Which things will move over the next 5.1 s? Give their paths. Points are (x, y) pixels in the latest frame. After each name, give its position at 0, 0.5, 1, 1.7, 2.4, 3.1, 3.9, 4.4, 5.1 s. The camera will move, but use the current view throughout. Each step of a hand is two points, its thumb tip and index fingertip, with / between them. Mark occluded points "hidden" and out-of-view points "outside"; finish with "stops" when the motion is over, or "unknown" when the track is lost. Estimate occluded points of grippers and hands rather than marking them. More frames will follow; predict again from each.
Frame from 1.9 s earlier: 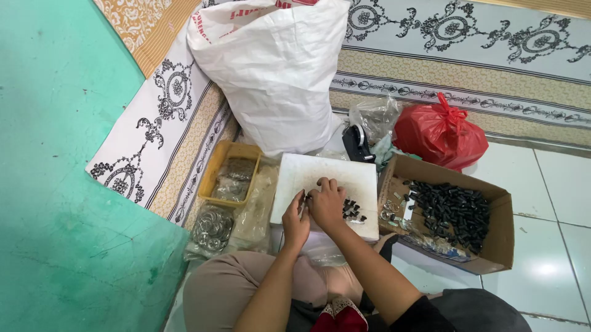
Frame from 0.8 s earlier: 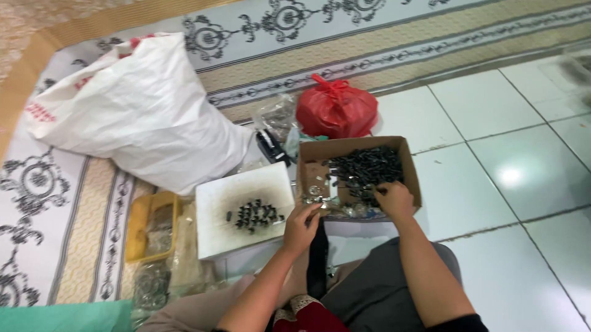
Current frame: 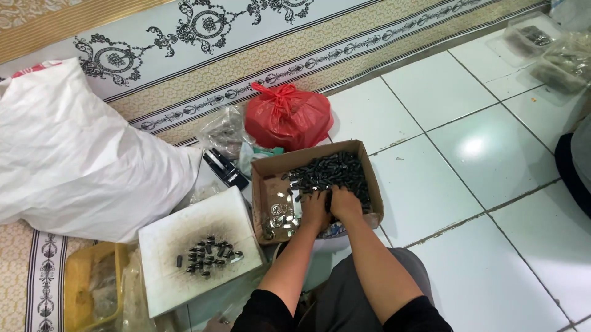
small black clips: hidden (328, 209) (316, 204) (271, 252) (237, 298) (177, 271) hidden hidden hidden
left hand: (329, 212)/(325, 191) (327, 216)/(329, 205) (314, 211)/(314, 202) (272, 261)/(266, 254) (242, 300)/(237, 294) (159, 288)/(151, 279) (162, 288)/(150, 274) (178, 286)/(170, 274) (314, 210)/(316, 203)
right hand: (335, 201)/(335, 189) (339, 205)/(339, 208) (319, 205)/(322, 190) (275, 254)/(277, 248) (239, 298)/(237, 296) (179, 270)/(180, 266) (182, 258)/(181, 256) (292, 210)/(293, 203) (339, 195)/(335, 188)

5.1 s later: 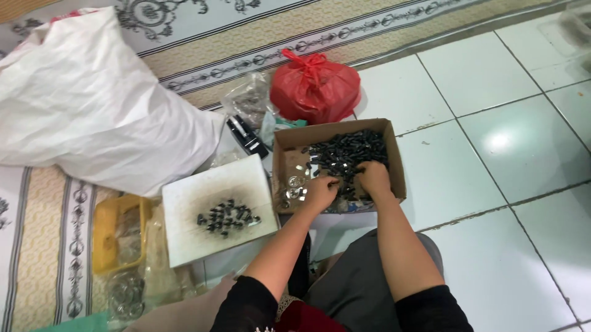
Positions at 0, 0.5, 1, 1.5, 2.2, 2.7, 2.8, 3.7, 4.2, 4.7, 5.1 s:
small black clips: hidden (349, 181) (346, 177) (314, 192) (284, 231) (255, 254) (245, 259) (194, 223) (194, 224) hidden hidden
left hand: (335, 185)/(337, 179) (348, 187)/(350, 171) (345, 186)/(345, 170) (314, 196)/(311, 190) (285, 236)/(280, 229) (256, 256)/(253, 248) (248, 261)/(245, 254) (187, 238)/(177, 223) (188, 237)/(179, 222) (205, 240)/(197, 228) (298, 204)/(299, 196)
right hand: (361, 173)/(358, 166) (359, 175)/(357, 173) (360, 173)/(359, 179) (314, 193)/(320, 186) (287, 229)/(288, 226) (256, 256)/(256, 254) (246, 260)/(244, 259) (200, 214)/(201, 214) (205, 212)/(203, 214) (298, 185)/(300, 179) (357, 183)/(357, 178)

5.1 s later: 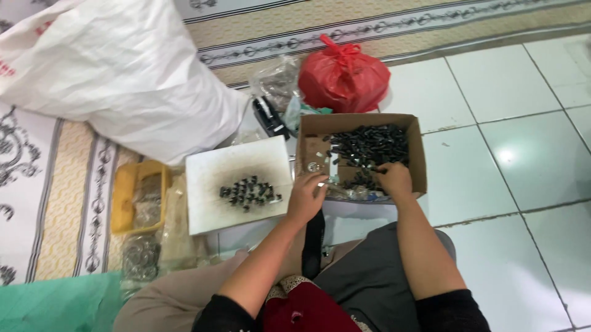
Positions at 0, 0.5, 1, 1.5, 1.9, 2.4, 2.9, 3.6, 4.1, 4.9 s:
small black clips: hidden (365, 170) (362, 168) (353, 169) (332, 191) (322, 199) (298, 216) (225, 207) (216, 199) hidden
left hand: (325, 186)/(327, 178) (363, 174)/(369, 156) (363, 171)/(363, 161) (349, 177)/(349, 161) (330, 192)/(327, 178) (322, 211)/(313, 198) (302, 221)/(295, 210) (216, 223)/(201, 205) (212, 215)/(203, 200) (249, 210)/(249, 201)
right hand: (378, 174)/(379, 170) (374, 168)/(374, 172) (372, 166)/(372, 170) (355, 175)/(359, 165) (339, 191)/(339, 189) (327, 200)/(328, 198) (304, 217)/(305, 214) (230, 206)/(230, 202) (225, 200)/(227, 201) (338, 173)/(340, 168)

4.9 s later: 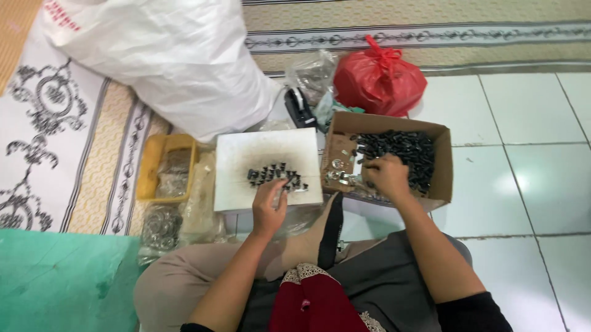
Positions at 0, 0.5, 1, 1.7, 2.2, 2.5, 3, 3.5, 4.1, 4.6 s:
small black clips: hidden hidden (389, 166) (380, 170) (360, 192) (350, 198) (328, 205) (294, 214) (249, 187) (245, 187)
left hand: (283, 191)/(287, 182) (381, 175)/(383, 170) (392, 181)/(393, 157) (379, 175)/(379, 166) (359, 195)/(357, 189) (347, 202)/(346, 196) (326, 209)/(325, 202) (290, 220)/(289, 213) (240, 197)/(232, 185) (242, 197)/(235, 183)
right hand: (368, 170)/(370, 165) (404, 173)/(403, 168) (392, 169)/(390, 168) (382, 169)/(385, 167) (366, 192)/(367, 189) (356, 197)/(356, 194) (332, 206)/(333, 203) (297, 214)/(297, 209) (253, 186)/(254, 185) (249, 188)/(250, 188)

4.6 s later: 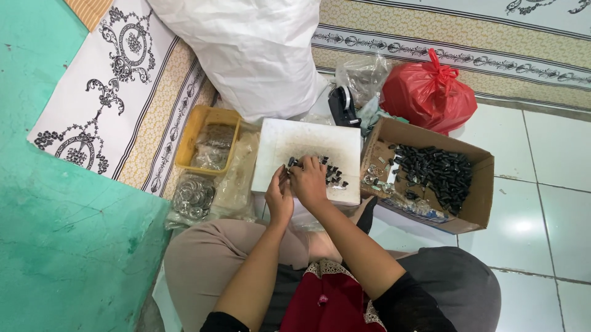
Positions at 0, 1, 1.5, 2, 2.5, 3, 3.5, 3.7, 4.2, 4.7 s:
small clear plastic bag: hidden hidden hidden (235, 187) (293, 195) (307, 213) (308, 216) (312, 219) (300, 210) (280, 183)
left hand: (286, 181)/(281, 166) (229, 200)/(231, 185) (227, 201)/(231, 193) (201, 172)/(220, 177) (290, 198)/(284, 193) (304, 210)/(300, 212) (303, 223)/(298, 210) (316, 232)/(307, 212) (290, 216)/(285, 199) (271, 184)/(276, 182)
right hand: (292, 174)/(293, 173) (240, 198)/(233, 189) (240, 199)/(237, 195) (250, 194)/(248, 192) (321, 196)/(325, 187) (320, 214)/(320, 209) (314, 224)/(317, 206) (323, 221)/(322, 194) (301, 225)/(300, 198) (284, 189)/(285, 191)

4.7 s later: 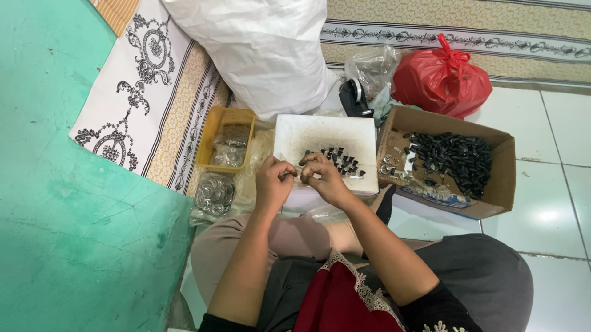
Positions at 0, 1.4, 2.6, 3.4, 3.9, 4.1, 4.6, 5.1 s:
bunch of black clips: hidden (310, 156) (297, 165) (294, 163) (296, 162) (296, 162) (301, 163) (306, 166)
bunch of black clips: hidden hidden hidden (310, 154) (316, 152) (313, 140) (303, 162) (308, 165)
left hand: (289, 175)/(294, 173) (288, 171)/(287, 162) (295, 172)/(291, 160) (290, 170)/(288, 158) (295, 170)/(291, 157) (296, 169)/(290, 156) (301, 170)/(294, 156) (305, 172)/(300, 159)
right hand: (302, 178)/(304, 180) (318, 163)/(309, 162) (301, 161)/(300, 149) (311, 164)/(305, 155) (315, 156)/(311, 147) (306, 148)/(310, 137) (326, 145)/(329, 136) (325, 162)/(324, 152)

